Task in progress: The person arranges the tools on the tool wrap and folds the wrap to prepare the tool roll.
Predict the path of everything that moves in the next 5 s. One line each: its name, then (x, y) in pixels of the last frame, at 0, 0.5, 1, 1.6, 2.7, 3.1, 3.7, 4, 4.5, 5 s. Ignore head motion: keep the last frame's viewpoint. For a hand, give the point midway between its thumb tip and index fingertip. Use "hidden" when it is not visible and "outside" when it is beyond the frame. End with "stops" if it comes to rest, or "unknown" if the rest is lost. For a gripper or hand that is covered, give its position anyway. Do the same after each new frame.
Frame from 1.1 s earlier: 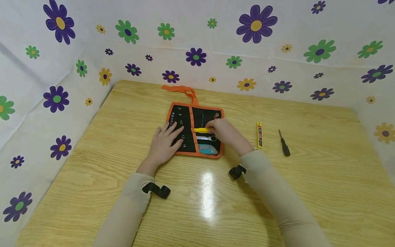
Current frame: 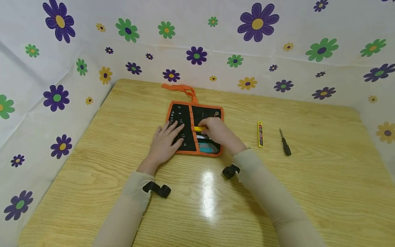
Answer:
flat yellow blade case: (260, 134) (260, 134) (260, 134) (260, 134) (246, 126) (216, 123) (207, 119) (206, 122) (204, 119) (199, 122)
right hand: (201, 129) (226, 131) (252, 136) (258, 141) (250, 133) (224, 127) (215, 118) (213, 121) (211, 118) (205, 122)

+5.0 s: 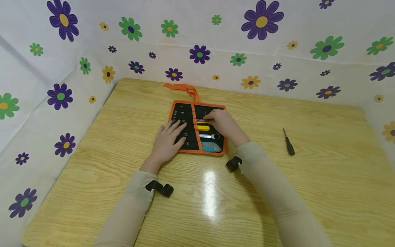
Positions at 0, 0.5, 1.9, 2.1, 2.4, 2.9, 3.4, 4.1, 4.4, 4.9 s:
black-handled screwdriver: (289, 143) (289, 143) (289, 143) (289, 143) (291, 141) (291, 141) (283, 135) (261, 129) (251, 125) (239, 120)
right hand: (208, 121) (203, 121) (266, 133) (276, 136) (287, 142) (287, 146) (279, 139) (259, 132) (251, 129) (239, 124)

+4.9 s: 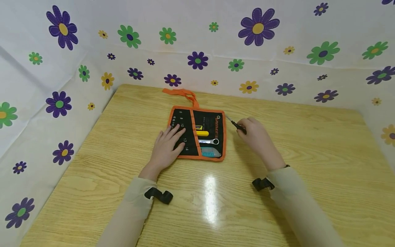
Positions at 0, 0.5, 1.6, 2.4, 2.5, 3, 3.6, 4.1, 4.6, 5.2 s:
black-handled screwdriver: (237, 126) (225, 122) (210, 120) (202, 121) (201, 121) (199, 120) stops
right hand: (237, 128) (225, 125) (213, 122) (202, 121) (202, 121) (201, 120) (199, 119) (199, 119) (198, 147) (200, 154)

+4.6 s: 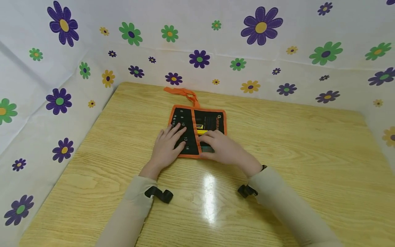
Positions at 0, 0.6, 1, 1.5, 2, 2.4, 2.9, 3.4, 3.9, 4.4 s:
right hand: (199, 147) (200, 153) (201, 146) (204, 136) (205, 140) (207, 139) (209, 134) (209, 129) stops

